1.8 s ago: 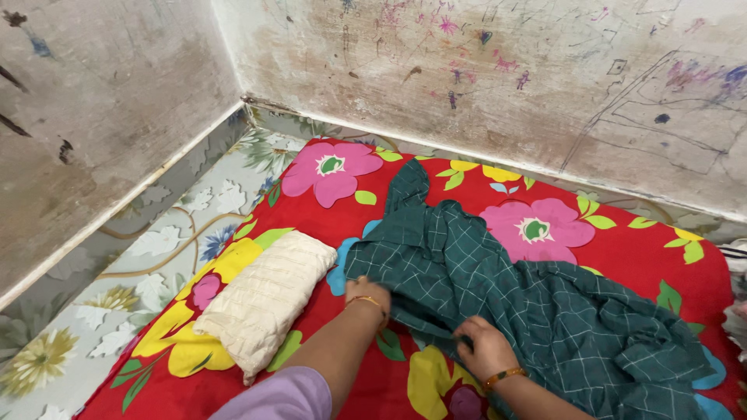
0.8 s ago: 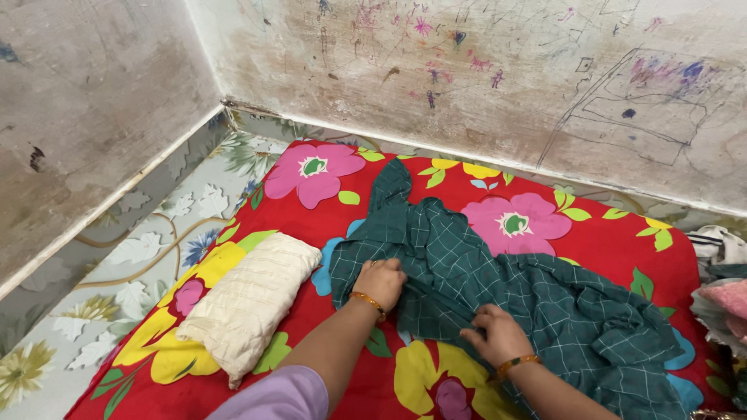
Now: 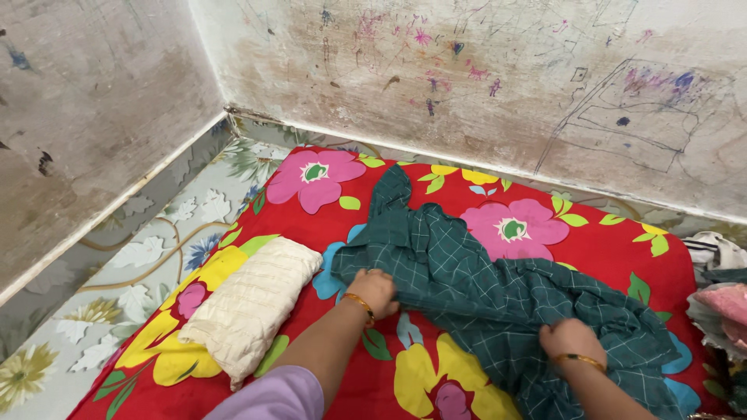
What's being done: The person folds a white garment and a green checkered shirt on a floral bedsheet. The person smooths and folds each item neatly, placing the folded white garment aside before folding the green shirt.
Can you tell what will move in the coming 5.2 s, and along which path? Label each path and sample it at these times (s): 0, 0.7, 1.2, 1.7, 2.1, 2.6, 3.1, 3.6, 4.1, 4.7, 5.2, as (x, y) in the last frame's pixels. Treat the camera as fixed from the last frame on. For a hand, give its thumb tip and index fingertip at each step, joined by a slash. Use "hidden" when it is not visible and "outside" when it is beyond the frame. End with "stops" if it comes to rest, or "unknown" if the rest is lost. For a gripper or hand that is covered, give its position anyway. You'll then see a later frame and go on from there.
left hand: (395, 306)/(389, 294) (365, 325)/(380, 317) (415, 304)/(410, 300) (389, 332)/(388, 311) (341, 300)/(340, 290) (348, 308)/(354, 299) (386, 304)/(399, 293) (426, 329)/(434, 322) (440, 321)/(450, 314) (429, 333)/(443, 333) (429, 330)/(434, 324)
right hand: (543, 326)/(554, 333) (544, 326)/(554, 332) (466, 324)/(476, 305) (457, 319)/(455, 312) (477, 310)/(476, 305) (485, 319)/(481, 311) (485, 335)/(478, 326) (480, 329)/(477, 321) (475, 323)/(470, 312) (471, 320)/(466, 307) (469, 313)/(468, 301)

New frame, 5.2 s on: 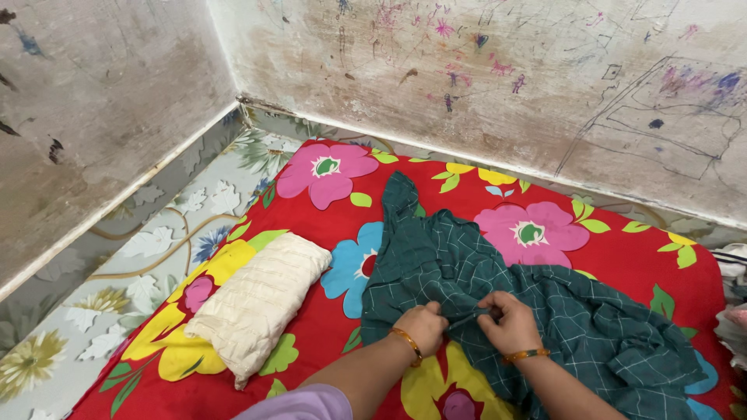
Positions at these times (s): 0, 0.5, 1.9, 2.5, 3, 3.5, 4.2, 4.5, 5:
green checkered shirt: (522, 303) (521, 300) (443, 301) (443, 309) (423, 309) (411, 314) (413, 314) (406, 316) (406, 310)
left hand: (440, 333)/(445, 327) (371, 287)/(373, 283) (251, 237)/(237, 227) (408, 327)/(431, 308) (431, 372)/(449, 336) (427, 396)/(456, 373) (453, 385)/(467, 355) (441, 362)/(472, 322) (440, 351)/(458, 315)
right hand: (483, 317)/(483, 306) (494, 313)/(496, 311) (487, 340)/(487, 332) (485, 382)/(475, 352) (525, 394)/(517, 343) outside (589, 398)/(593, 390) (566, 367)/(573, 348) (610, 359)/(606, 357)

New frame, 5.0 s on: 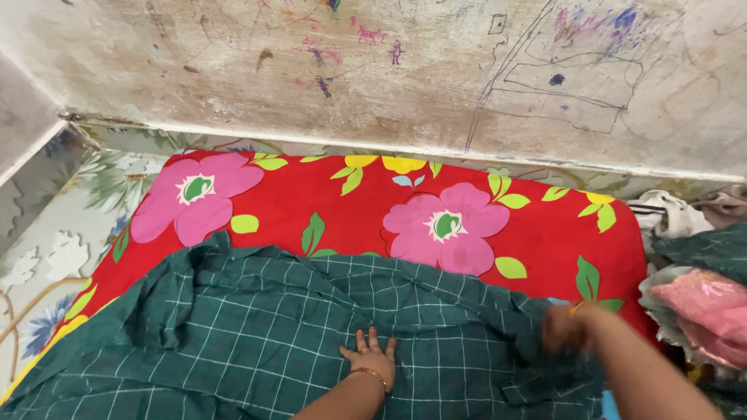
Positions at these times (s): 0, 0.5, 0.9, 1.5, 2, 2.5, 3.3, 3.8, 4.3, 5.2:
green checkered shirt: (333, 344) (344, 338) (346, 348) (334, 362) (322, 359) (321, 358) (331, 358) (338, 367) (343, 353) (333, 337)
left hand: (377, 386)/(392, 335) (374, 403)/(393, 339) (380, 405)/(392, 358) outside/(429, 403) outside outside outside outside (339, 402)/(343, 381) (195, 264)/(186, 239)
right hand: (554, 347)/(551, 343) (548, 325)/(574, 281) (601, 407)/(588, 385) (555, 413)/(553, 415) (540, 396)/(536, 358) (572, 347)/(574, 347) (537, 414)/(539, 369) outside (493, 375)/(494, 352) (438, 293)/(427, 258)

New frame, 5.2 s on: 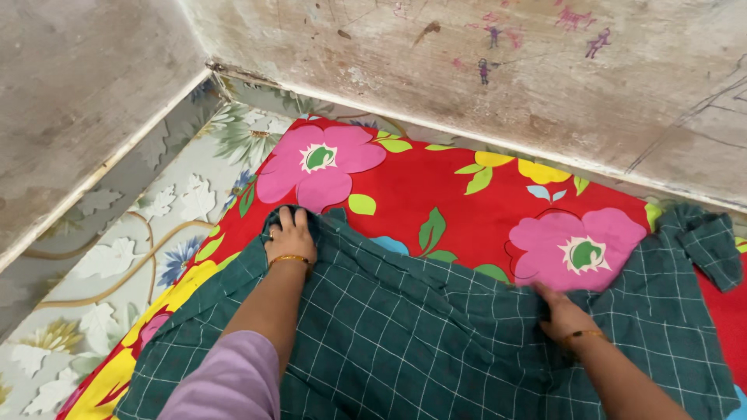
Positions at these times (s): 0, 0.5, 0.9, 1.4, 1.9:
green checkered shirt: (426, 344) (426, 349) (433, 361) (454, 348) (459, 314)
left hand: (306, 237)/(300, 210) (330, 267)/(356, 229) (311, 291)/(320, 274) (341, 286)/(359, 255) (295, 180)/(309, 142)
right hand: (544, 324)/(537, 282) (634, 341)/(629, 323) (643, 351)/(637, 339) (655, 349)/(656, 326) (631, 297)/(657, 253)

